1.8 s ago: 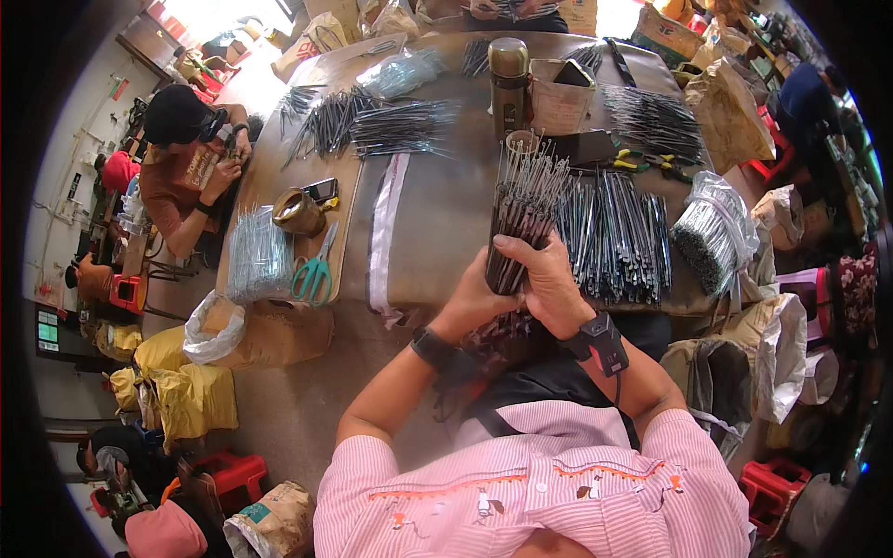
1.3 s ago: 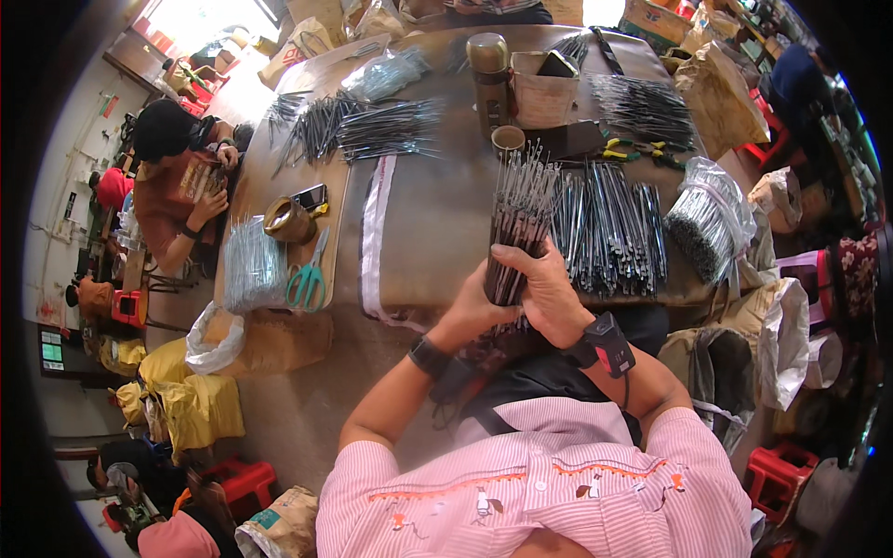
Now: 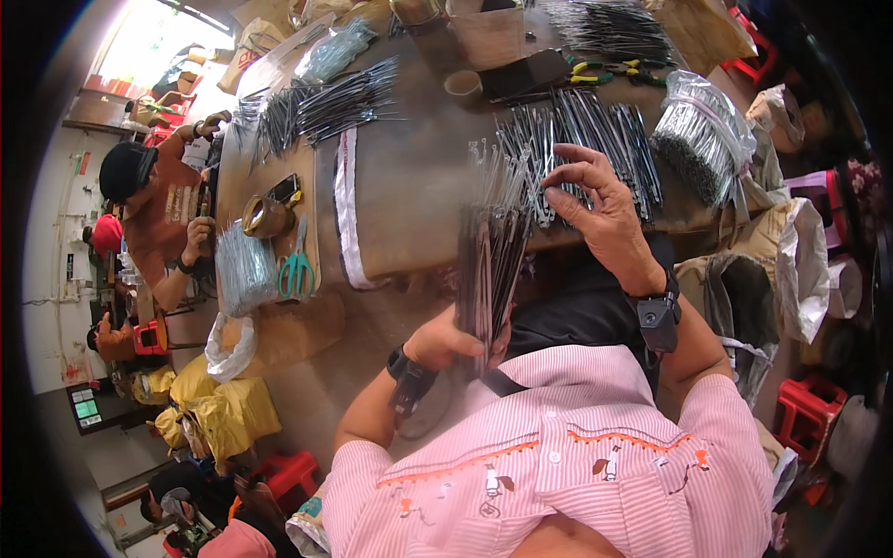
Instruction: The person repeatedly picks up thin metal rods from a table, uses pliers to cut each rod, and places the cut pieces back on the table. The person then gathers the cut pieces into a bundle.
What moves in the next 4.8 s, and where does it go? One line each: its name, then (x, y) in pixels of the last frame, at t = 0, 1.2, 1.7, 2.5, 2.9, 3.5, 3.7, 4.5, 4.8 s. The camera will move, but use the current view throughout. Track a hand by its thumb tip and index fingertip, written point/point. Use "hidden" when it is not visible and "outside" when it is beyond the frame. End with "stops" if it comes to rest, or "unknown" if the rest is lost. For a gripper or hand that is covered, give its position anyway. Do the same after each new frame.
bundle of thin metal rods: (491, 262) (482, 298) (481, 305) (482, 316) (486, 318) (492, 321) (492, 321) (510, 313) (509, 302)
left hand: (476, 353)/(509, 312) (459, 396)/(489, 360) (455, 399)/(483, 371) (443, 412)/(487, 382) (445, 411)/(484, 381) (459, 411)/(482, 378) (459, 408)/(481, 377) (465, 375)/(462, 332) (456, 356)/(448, 315)
right hand: (550, 200)/(548, 181) (554, 223)/(551, 217) (564, 220)/(553, 218) (557, 248)/(551, 249) (580, 240)/(574, 227) (564, 281)/(564, 268) (562, 278)/(564, 271) (590, 295)/(585, 288) (591, 297)/(579, 296)

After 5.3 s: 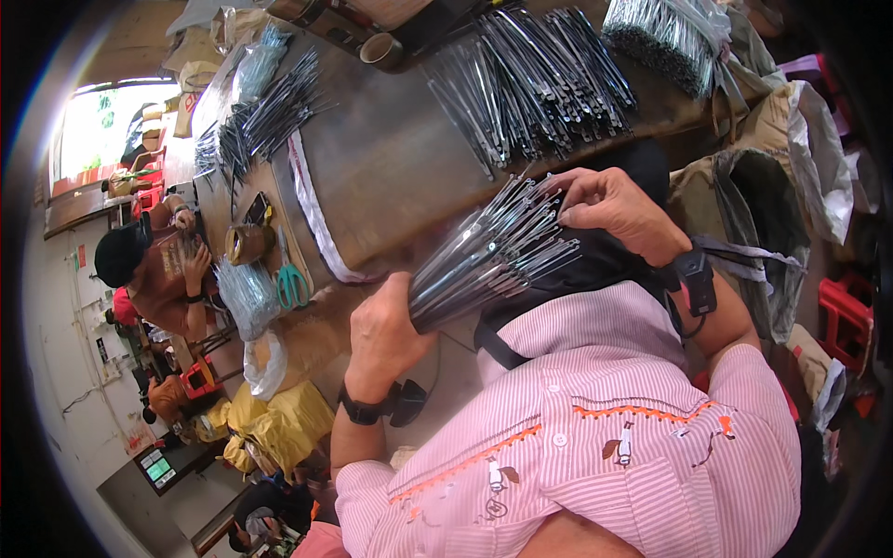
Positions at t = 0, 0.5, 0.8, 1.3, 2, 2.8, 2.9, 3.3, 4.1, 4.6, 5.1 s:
bundle of thin metal rods: (484, 258) (484, 257) (484, 257) (488, 255) (501, 269) (501, 272) (500, 272) (501, 273) (501, 272) (501, 269) (498, 265)
left hand: (430, 319)/(412, 276) (426, 313)/(410, 282) (422, 316)/(411, 274) (426, 312)/(415, 286) (434, 312)/(424, 288) (433, 320)/(423, 291) (433, 324)/(422, 288) (433, 323)/(423, 289) (432, 318)/(424, 293) stops
right hand: (565, 220)/(566, 226) (568, 240)/(562, 227) (554, 251)/(547, 239) (572, 221)/(569, 216) (564, 227)/(562, 223) (557, 238)/(553, 235) (565, 229)/(562, 230) (557, 229)/(554, 231) (561, 228)/(564, 218) (572, 214)/(570, 216) (574, 205)/(573, 187)

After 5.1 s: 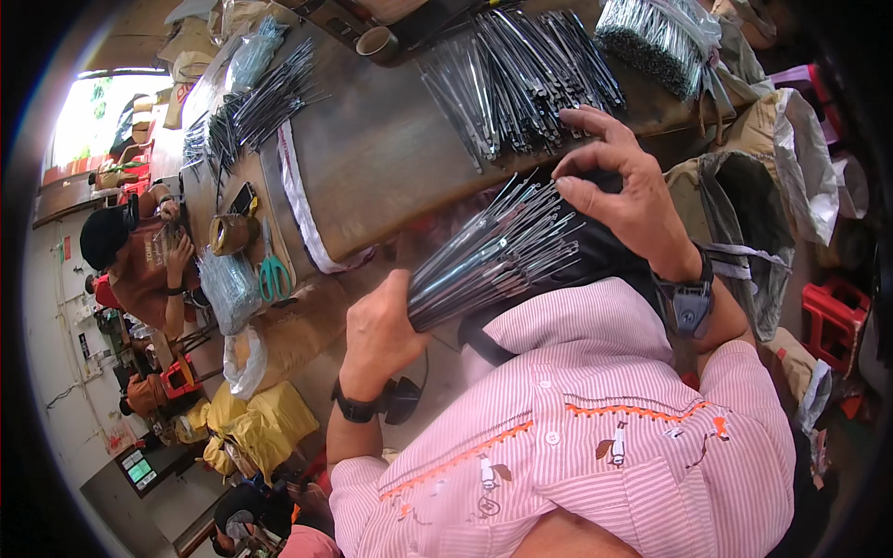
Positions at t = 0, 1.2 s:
right hand: (564, 192)/(563, 176) (585, 229)/(578, 212)

